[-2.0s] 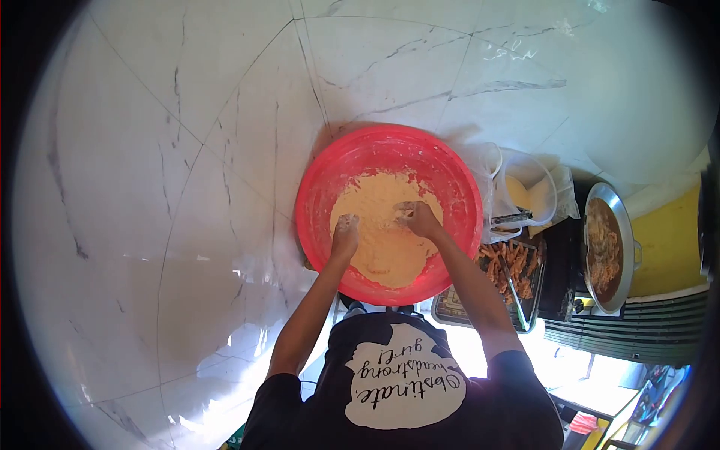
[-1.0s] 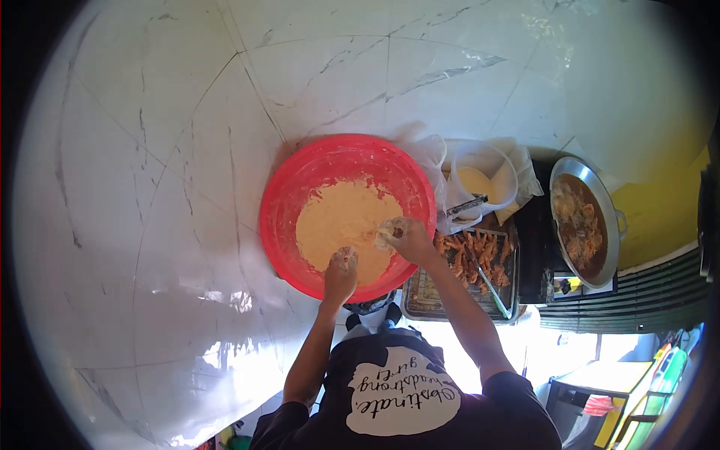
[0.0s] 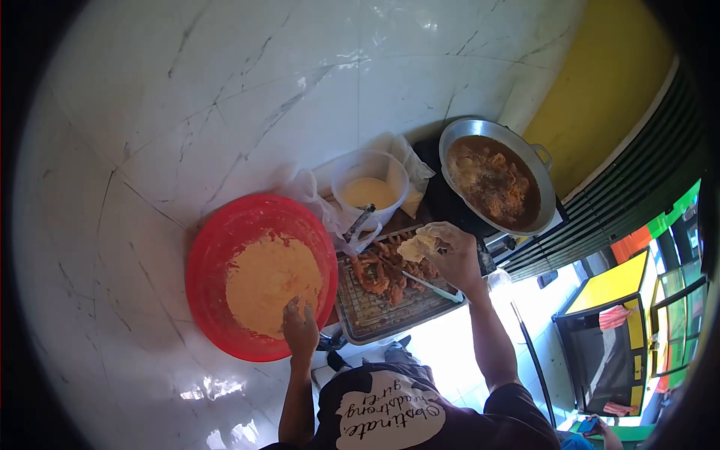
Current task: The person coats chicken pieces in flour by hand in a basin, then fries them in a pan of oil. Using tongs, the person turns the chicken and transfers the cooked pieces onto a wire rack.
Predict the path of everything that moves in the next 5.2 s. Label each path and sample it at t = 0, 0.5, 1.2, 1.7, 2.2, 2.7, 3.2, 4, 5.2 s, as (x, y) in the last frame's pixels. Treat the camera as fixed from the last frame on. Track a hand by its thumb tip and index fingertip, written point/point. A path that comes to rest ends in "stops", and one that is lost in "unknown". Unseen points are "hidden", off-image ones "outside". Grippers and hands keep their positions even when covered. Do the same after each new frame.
flour-coated chicken piece: (415, 247) (509, 187) (492, 183) (492, 183) hidden hidden hidden hidden hidden
flour-coated chicken piece: hidden hidden hidden hidden hidden (284, 314) (284, 297) (276, 292) (261, 283)
left hand: (306, 306)/(298, 300) (296, 298)/(288, 300) (298, 298)/(289, 300) (297, 299)/(292, 298) (245, 306)/(243, 300) (273, 300)/(278, 316) (267, 292)/(276, 298) (255, 293)/(270, 300) (223, 292)/(241, 287)
right hand: (420, 246)/(423, 232) (516, 181)/(515, 171) (508, 168)/(506, 159) (427, 214)/(424, 200) (285, 292)/(288, 285) (275, 308)/(283, 313) (284, 293)/(283, 283) (276, 296)/(276, 286) (257, 269)/(256, 272)

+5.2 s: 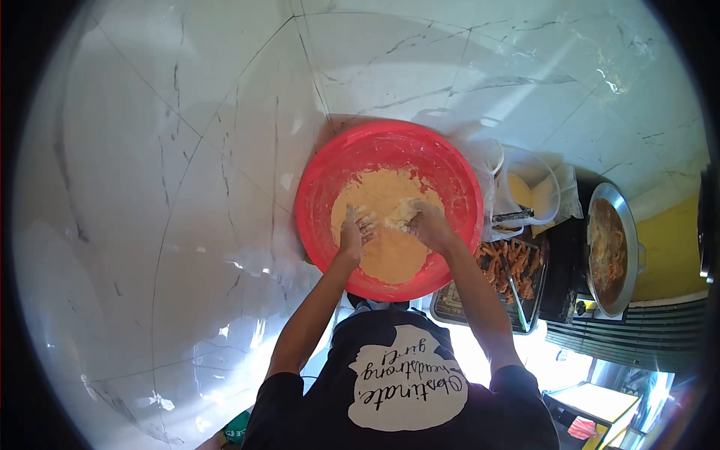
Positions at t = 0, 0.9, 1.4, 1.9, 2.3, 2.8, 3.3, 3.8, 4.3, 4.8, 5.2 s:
flour-coated chicken piece: (398, 217) (391, 208) (382, 222) (392, 224) (421, 237) (538, 285) (624, 277) (607, 263) hidden hidden hidden
left hand: (349, 203)/(363, 207) (358, 207)/(350, 211) (352, 206)/(371, 213) (342, 210)/(360, 216) (379, 223)/(392, 230) (438, 255)/(430, 245) (446, 256)/(431, 250) (450, 256)/(435, 250) (447, 258)/(435, 249) (381, 237)/(377, 221) (359, 230)/(358, 216)
right hand: (409, 203)/(401, 204) (401, 203)/(396, 204) (393, 212)/(386, 213) (397, 220)/(389, 216) (414, 240)/(419, 226) (541, 292)/(547, 275) (625, 279)/(630, 270) (618, 255)/(622, 247) (595, 265)/(598, 249) (423, 244)/(421, 236) (390, 234)/(397, 210)

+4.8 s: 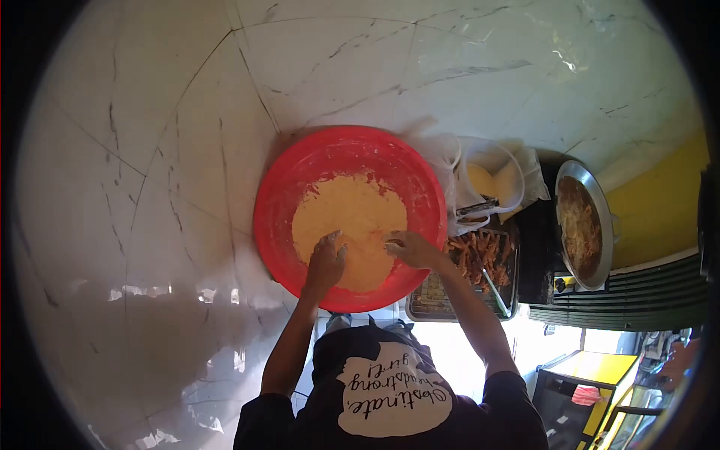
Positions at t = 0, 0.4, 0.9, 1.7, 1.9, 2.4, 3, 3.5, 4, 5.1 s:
flour-coated chicken piece: hidden hidden (359, 237) (366, 209) (362, 214) (363, 233) (360, 223) (356, 224) (358, 188) (345, 209)
left hand: (344, 247)/(338, 232) (321, 243)/(319, 228) (327, 243)/(325, 228) (322, 250)/(321, 237) (321, 248)/(320, 235) (323, 251)/(323, 239) (321, 251)/(322, 238) (322, 253)/(324, 240) (318, 245)/(318, 233) (309, 211)/(330, 212)
right hand: (388, 249)/(385, 241) (354, 242)/(358, 216) (354, 247)/(358, 234) (363, 219)/(362, 209) (362, 216)/(362, 205) (367, 237)/(364, 226) (360, 233)/(361, 222) (360, 213)/(364, 215) (358, 190)/(360, 176) (348, 209)/(350, 195)

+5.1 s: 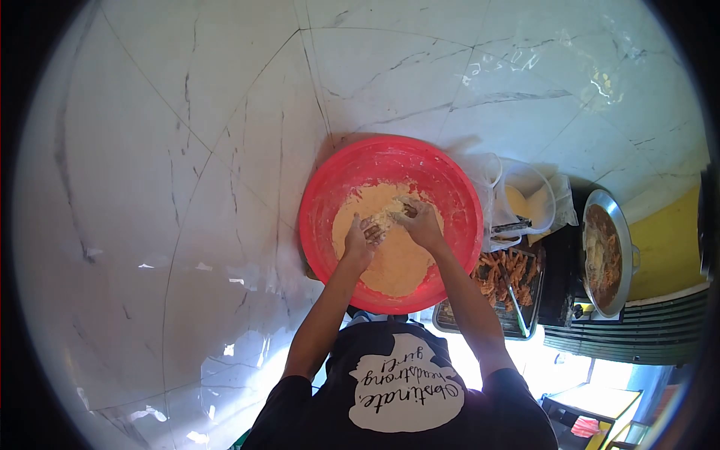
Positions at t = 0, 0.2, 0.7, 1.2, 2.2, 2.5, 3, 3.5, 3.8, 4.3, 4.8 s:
flour-coated chicken piece: (389, 215) (401, 207) (410, 237) (445, 263) (613, 302) (628, 243) (604, 232) hidden hidden hidden hidden
left hand: (354, 212)/(373, 216) (348, 215)/(366, 219) (350, 224)/(360, 228) (411, 246)/(416, 243) (464, 256)/(445, 249) (462, 256)/(444, 251) (461, 256)/(445, 253) (456, 258)/(446, 251) (424, 255)/(420, 252) (335, 223)/(331, 229) (424, 245)/(422, 236)
right hand: (394, 214)/(397, 201) (394, 217)/(397, 201) (404, 240)/(408, 230) (446, 269)/(451, 256) (612, 305)/(617, 293) (628, 243)/(631, 233) (614, 228)/(616, 223) (595, 288)/(595, 280) (477, 265)/(468, 260) (448, 199)/(438, 203) (446, 235)/(440, 214)

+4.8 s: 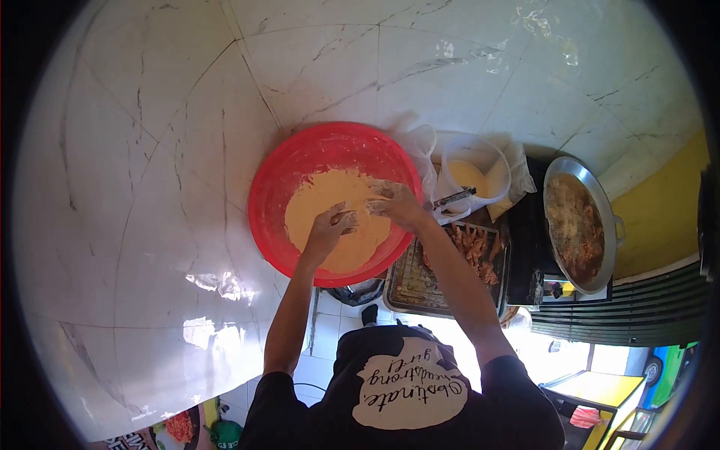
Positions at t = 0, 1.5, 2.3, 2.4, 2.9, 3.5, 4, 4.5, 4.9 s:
metal tongs with green handle: (478, 287) (478, 287) (474, 274) (475, 273) (499, 282) (600, 290) (614, 275) (591, 273) (594, 274)
left hand: (351, 215)/(353, 208) (338, 264)/(334, 253) (368, 257)/(365, 250) (374, 254)/(370, 246) (411, 241)/(399, 228) (406, 226)/(386, 224) stops
right hand: (372, 204)/(368, 186) (477, 269)/(483, 257) (483, 300)/(514, 278) (484, 305)/(514, 284) (504, 326)/(512, 308) (613, 314)/(616, 301) (629, 298)/(635, 282) (599, 298)/(610, 278) (607, 297)/(614, 281)

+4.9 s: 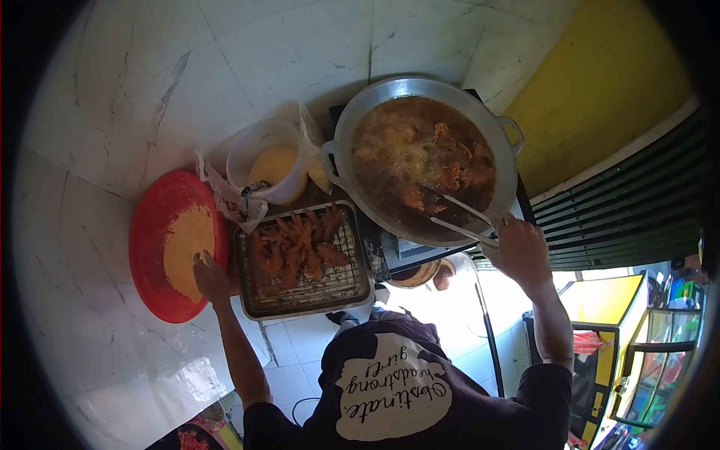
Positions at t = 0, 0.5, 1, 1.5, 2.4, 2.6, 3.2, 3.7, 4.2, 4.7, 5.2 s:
metal tongs with green handle: (459, 216) (478, 216) (508, 162) (489, 153) (496, 165) (498, 166) (499, 168) (496, 173) (501, 167) (494, 178) (491, 180)
small fried chicken piece: (414, 198) (424, 201) (430, 203) stops
large fried chicken piece: (452, 175) (452, 175) (452, 175) (452, 175) (458, 159) (458, 160) (455, 167) (451, 161) (453, 149) (441, 168) (434, 168)
left hand: (205, 253)/(197, 255) (205, 253)/(198, 255) (206, 253)/(198, 255) (205, 253)/(199, 256) (205, 253)/(198, 255) (206, 253)/(199, 255) (205, 253)/(198, 255) (206, 254)/(199, 256) (206, 253)/(199, 255) (200, 266)/(191, 264) (207, 272)/(209, 274)
right hand: (492, 245)/(498, 217) (507, 250)/(518, 227) (533, 188)/(542, 166) (507, 173)/(513, 160) (524, 195)/(529, 167) (525, 194)/(532, 169) (523, 194)/(537, 172) (522, 201)/(529, 175) (524, 198)/(533, 172) (520, 209)/(528, 183) (513, 212)/(522, 186)

